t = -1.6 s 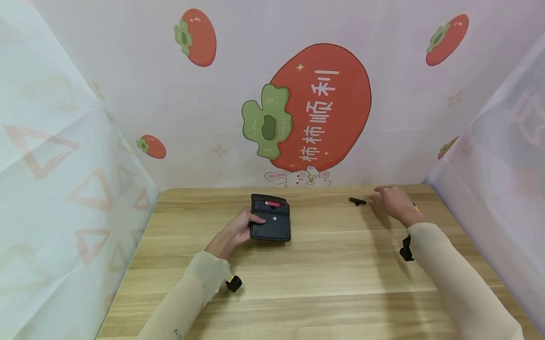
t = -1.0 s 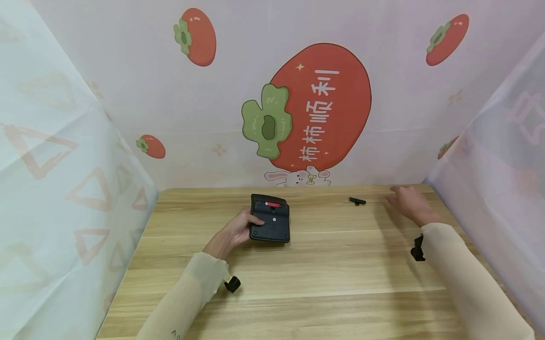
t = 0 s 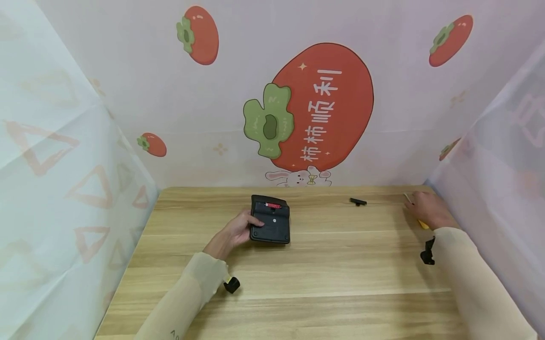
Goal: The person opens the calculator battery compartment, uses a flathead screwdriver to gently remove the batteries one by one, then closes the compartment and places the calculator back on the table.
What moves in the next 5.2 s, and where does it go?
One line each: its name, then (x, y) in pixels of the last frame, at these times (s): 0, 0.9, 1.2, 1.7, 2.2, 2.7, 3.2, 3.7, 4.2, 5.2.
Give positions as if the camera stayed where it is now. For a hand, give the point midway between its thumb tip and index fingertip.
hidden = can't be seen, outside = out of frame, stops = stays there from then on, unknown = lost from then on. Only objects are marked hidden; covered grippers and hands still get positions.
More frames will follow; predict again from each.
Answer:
yellow-handled screwdriver: (420, 220) (414, 206) (415, 206) (414, 205) (414, 206) (417, 205) (420, 203) (421, 205) (419, 206) (410, 204)
right hand: (409, 203) (414, 214) (414, 215) (414, 213) (414, 211) (416, 212) (420, 212) (421, 212) (422, 212) (409, 210)

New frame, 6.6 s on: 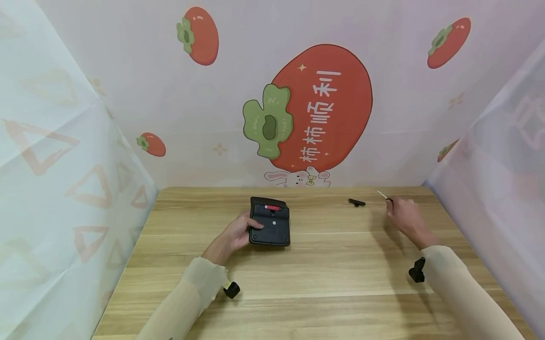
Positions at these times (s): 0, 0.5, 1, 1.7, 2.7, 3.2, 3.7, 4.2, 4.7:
yellow-handled screwdriver: (388, 199) (384, 199) (378, 198) (367, 199) (353, 203) (345, 206) (333, 210) (322, 212) (314, 214)
right hand: (389, 206) (385, 206) (379, 206) (366, 207) (352, 210) (342, 212) (329, 215) (317, 216) (310, 218)

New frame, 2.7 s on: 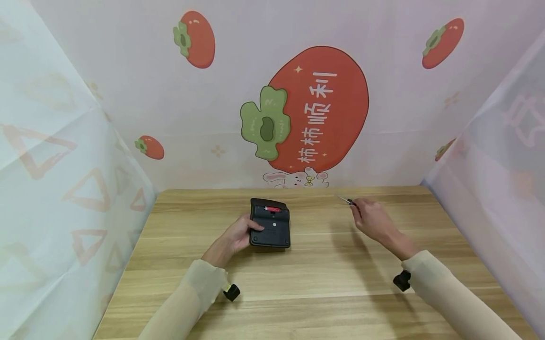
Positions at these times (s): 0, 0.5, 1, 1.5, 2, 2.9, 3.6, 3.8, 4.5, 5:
yellow-handled screwdriver: (351, 203) (343, 206) (332, 211) (320, 212) (313, 214) (299, 217) (295, 219) (294, 220) (290, 221) (287, 221)
right hand: (350, 210) (341, 212) (327, 215) (316, 216) (308, 218) (295, 222) (290, 224) (289, 224) (287, 226) (284, 227)

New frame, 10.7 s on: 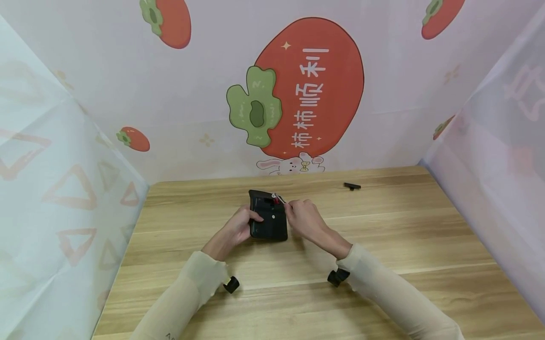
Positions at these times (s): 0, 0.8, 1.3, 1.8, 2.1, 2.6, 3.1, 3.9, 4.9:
yellow-handled screwdriver: (285, 203) (291, 204) (294, 206) (303, 212) (306, 209) (308, 208) (308, 207) (312, 208) (330, 205)
red battery: (275, 199) (277, 198) (283, 203) (306, 246) (323, 276) stops
right hand: (283, 212) (291, 211) (294, 214) (304, 219) (306, 218) (309, 216) (307, 215) (308, 212) (327, 208)

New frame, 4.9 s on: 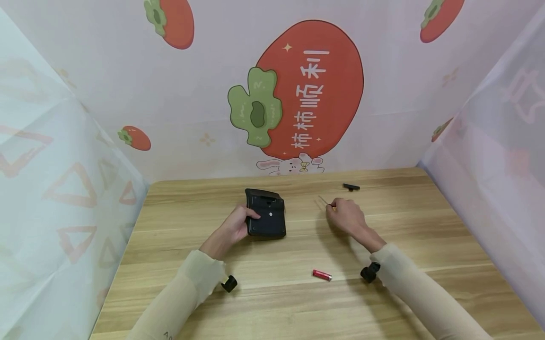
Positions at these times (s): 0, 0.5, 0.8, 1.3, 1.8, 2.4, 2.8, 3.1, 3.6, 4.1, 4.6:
yellow-handled screwdriver: (329, 205) (341, 204) (348, 204) (359, 202) (370, 201) (377, 200) (382, 200) stops
right hand: (326, 208) (339, 208) (345, 207) (356, 204) (368, 203) (377, 207) stops

